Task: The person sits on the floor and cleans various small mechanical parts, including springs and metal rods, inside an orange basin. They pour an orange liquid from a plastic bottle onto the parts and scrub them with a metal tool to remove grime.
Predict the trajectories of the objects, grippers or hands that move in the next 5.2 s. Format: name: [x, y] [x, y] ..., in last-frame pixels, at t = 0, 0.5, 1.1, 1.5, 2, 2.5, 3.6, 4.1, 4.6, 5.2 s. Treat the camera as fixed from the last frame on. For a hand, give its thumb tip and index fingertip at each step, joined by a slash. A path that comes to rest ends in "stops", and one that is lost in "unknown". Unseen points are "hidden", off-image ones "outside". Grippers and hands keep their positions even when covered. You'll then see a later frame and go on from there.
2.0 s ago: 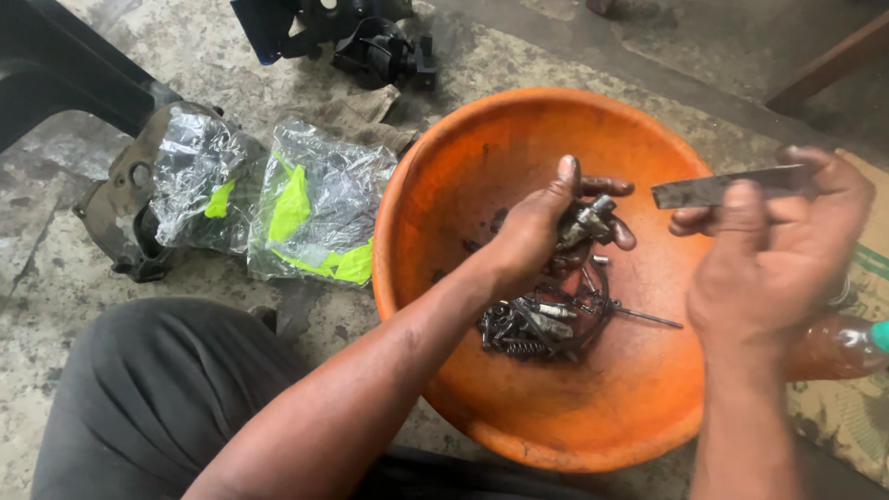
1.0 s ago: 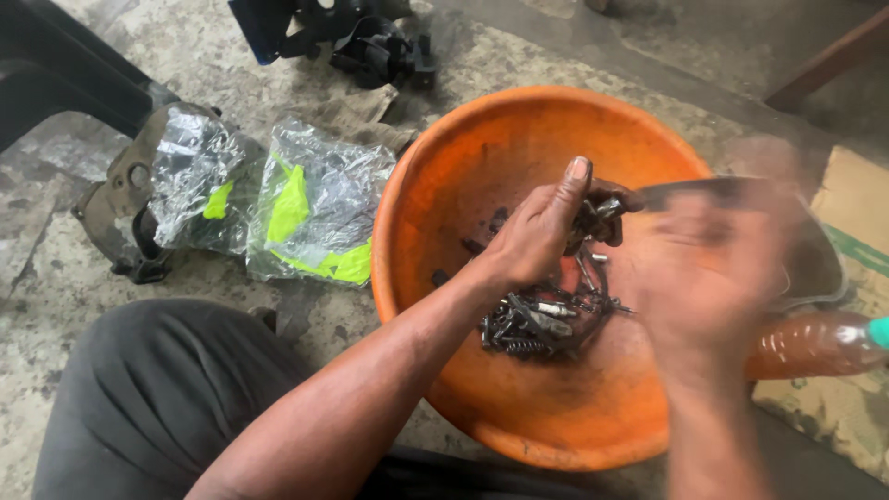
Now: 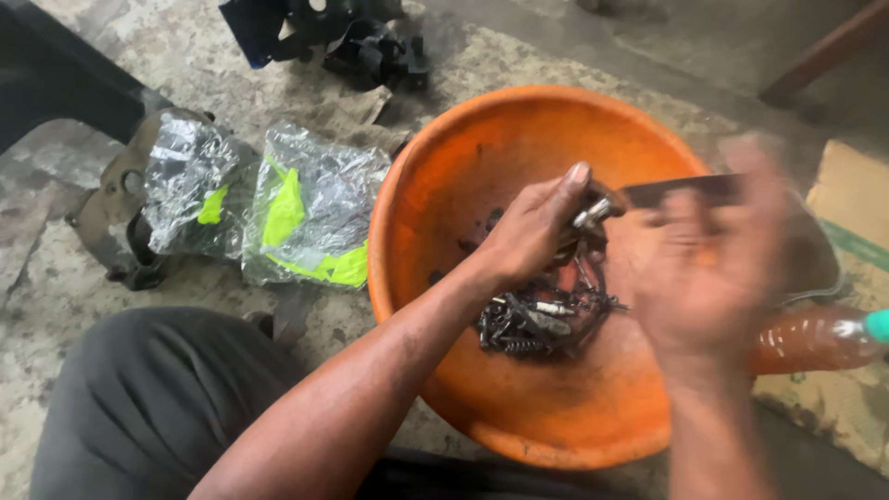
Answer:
flat metal scraper blade: [683, 192] [654, 197] [677, 190] [776, 195] [729, 184] [676, 186] [640, 177] [711, 163] [711, 173] [720, 174]
left hand: [584, 164]/[618, 207] [591, 168]/[619, 205] [584, 158]/[615, 197] [586, 162]/[614, 196] [576, 158]/[611, 201] [561, 157]/[606, 193] [546, 152]/[584, 205] [553, 145]/[617, 200] [568, 155]/[614, 201] [569, 157]/[615, 203]
right hand: [677, 198]/[728, 145] [681, 195]/[731, 160] [702, 195]/[758, 147] [700, 200]/[749, 152] [700, 192]/[759, 153] [698, 185]/[748, 139] [636, 177]/[691, 110] [659, 184]/[721, 119] [686, 195]/[748, 141] [676, 196]/[740, 136]

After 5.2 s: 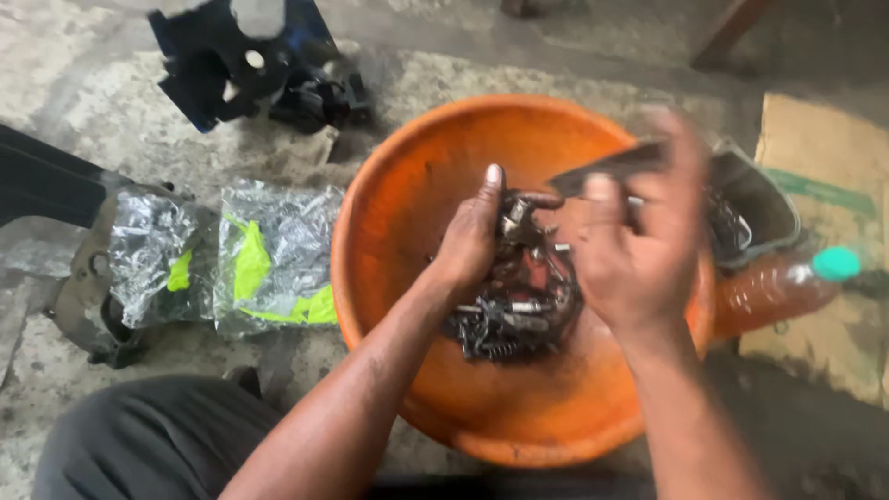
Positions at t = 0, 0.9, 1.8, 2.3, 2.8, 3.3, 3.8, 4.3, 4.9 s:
greasy metal rocker arm part: [515, 222] [522, 220] [484, 212] [471, 215] [471, 219] [461, 226] [458, 218] stops
flat metal scraper blade: [608, 169] [547, 193] [616, 183] [516, 207] [514, 217] [488, 222] [472, 223] [475, 223] hidden
left hand: [489, 173]/[544, 206] [490, 171]/[544, 198] [436, 160]/[484, 201] [423, 167]/[474, 202] [412, 169]/[469, 198] [407, 159]/[472, 189] [393, 156]/[467, 198] stops
right hand: [578, 195]/[615, 133] [554, 200]/[585, 140] [590, 187]/[634, 153] [525, 212]/[554, 174] [508, 225]/[510, 206] [496, 221]/[501, 219] [473, 226]/[485, 217] [475, 226]/[489, 224] [467, 234]/[482, 232]

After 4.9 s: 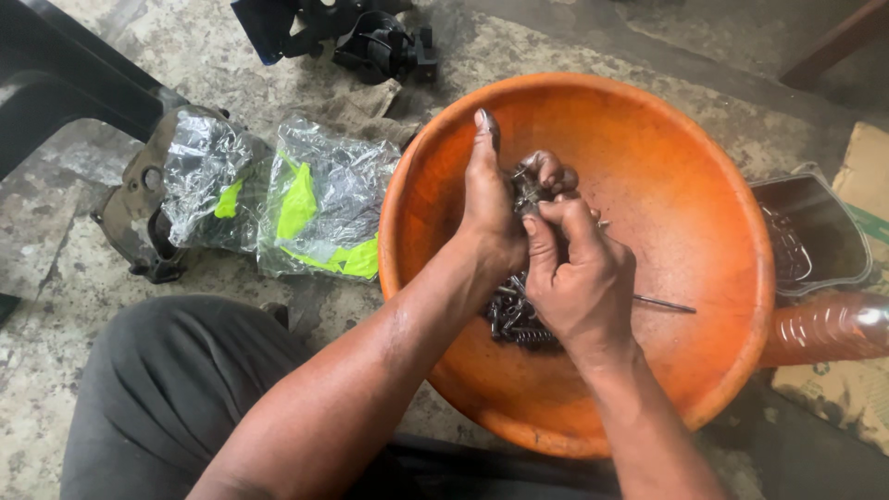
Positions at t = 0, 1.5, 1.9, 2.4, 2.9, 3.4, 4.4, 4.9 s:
greasy metal rocker arm part: [525, 192] [536, 185] [544, 182] [564, 179] [564, 176] [569, 182] [564, 184] [565, 173]
flat metal scraper blade: hidden [555, 192] [570, 191] [608, 183] [595, 178] [613, 184] hidden hidden
left hand: [470, 113]/[538, 178] [476, 120]/[538, 176] [505, 121]/[549, 165] [546, 114]/[570, 166] [544, 117]/[563, 162] [551, 122]/[570, 165] [551, 132]/[572, 163] [545, 130]/[570, 146]
right hand: [538, 210]/[554, 210] [551, 203]/[570, 202] [579, 192]/[590, 192] [624, 182]/[629, 180] [613, 193]/[612, 192] [622, 196]/[617, 189] [607, 196]/[602, 188] [608, 193]/[610, 189]

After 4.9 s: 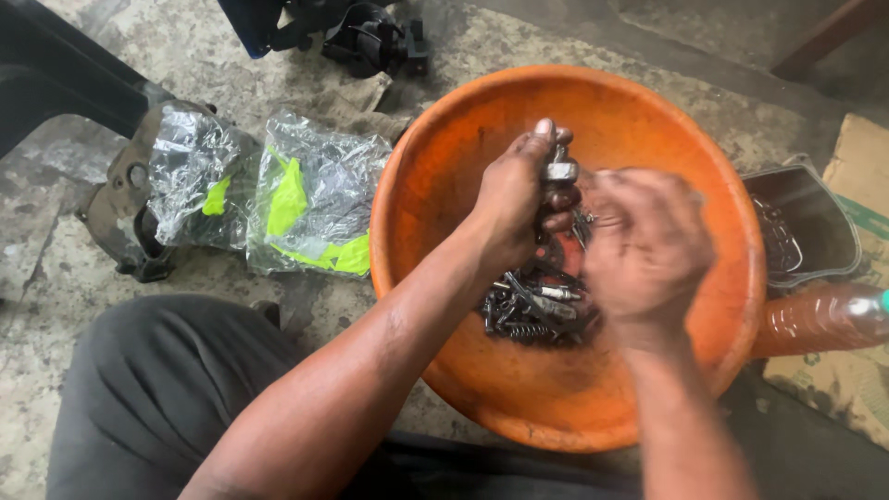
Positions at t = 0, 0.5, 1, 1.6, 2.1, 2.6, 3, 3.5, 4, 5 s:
greasy metal rocker arm part: [560, 171] [556, 175] [555, 182] [556, 176] [568, 189] [580, 207] [570, 188] [586, 208] [577, 209] [584, 200]
flat metal scraper blade: hidden [604, 175] [608, 187] [612, 198] [578, 282] stops
plastic bottle of orange liquid with green cap: [824, 319] [824, 319] [824, 319] [824, 319] [824, 319] outside [715, 188] [678, 186] [690, 189] [702, 186]
left hand: [539, 127]/[564, 143] [541, 130]/[552, 154] [528, 128]/[568, 143] [556, 155]/[560, 143] [568, 148]/[578, 157] [581, 159]/[599, 177] [601, 199]/[602, 189] [607, 196]/[611, 199] [587, 165]/[616, 186] [605, 160]/[607, 174]
right hand: [602, 190]/[605, 187] [599, 195]/[597, 186] [622, 195]/[609, 181] [620, 212]/[620, 193] [776, 348]/[781, 322] [796, 284]/[841, 251] [675, 236]/[732, 144] [698, 218]/[726, 153] [698, 233]/[730, 154] [685, 236]/[735, 153]

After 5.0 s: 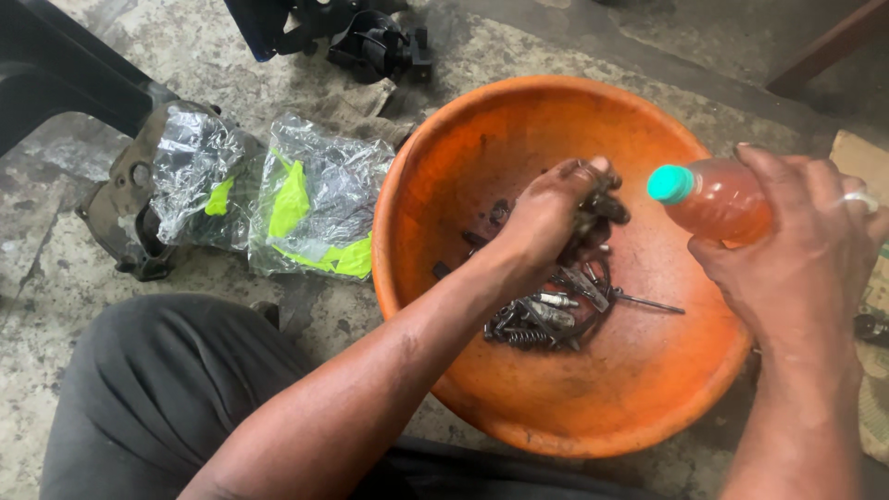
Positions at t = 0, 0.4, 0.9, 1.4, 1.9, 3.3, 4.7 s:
greasy metal rocker arm part: [594, 208] [604, 214] [601, 211] [608, 210] [618, 215] [609, 202] [611, 204]
plastic bottle of orange liquid with green cap: [721, 199] [713, 200] [705, 202] [692, 202] [696, 204] [711, 198] [710, 198]
left hand: [617, 170]/[617, 184] [601, 167]/[618, 210] [603, 204]/[618, 224] [590, 188]/[620, 219] [613, 194]/[633, 217] [635, 210]/[635, 188] [634, 192]/[632, 213]
right hand: [692, 246]/[743, 167] [699, 244]/[739, 168] [700, 236]/[735, 169] [700, 230]/[726, 169] [700, 235]/[729, 162] [708, 217]/[754, 155] [712, 211]/[754, 160]

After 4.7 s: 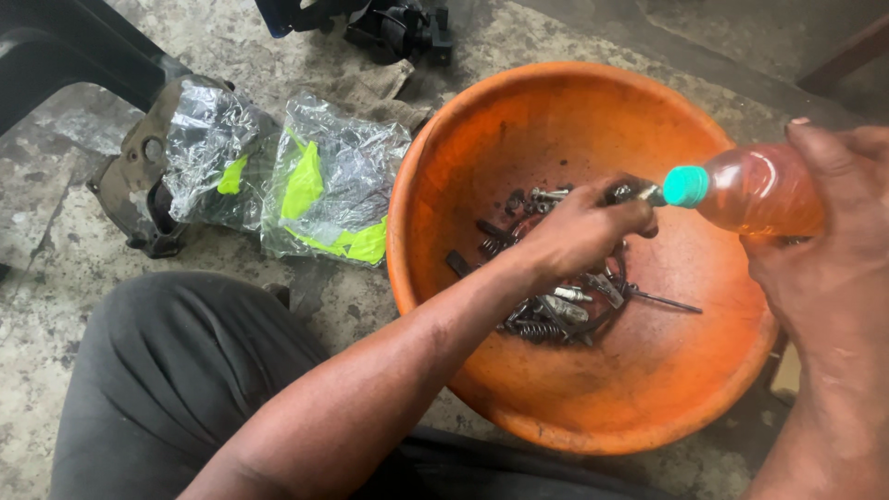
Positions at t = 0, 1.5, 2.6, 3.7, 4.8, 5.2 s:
greasy metal rocker arm part: [636, 196] [644, 196] [628, 194] [648, 202] [618, 184] [624, 184]
plastic bottle of orange liquid with green cap: [754, 190] [757, 189] [781, 187] [788, 187] [764, 188] [753, 195]
left hand: [663, 184]/[657, 206] [666, 213]/[658, 210] [677, 183]/[670, 212] [652, 170]/[669, 201] [655, 209]/[641, 195] [627, 185]/[652, 164]
right hand: [742, 206]/[794, 153] [744, 204]/[797, 154] [759, 204]/[827, 160] [760, 197]/[838, 147] [768, 207]/[810, 165] [765, 210]/[794, 171]

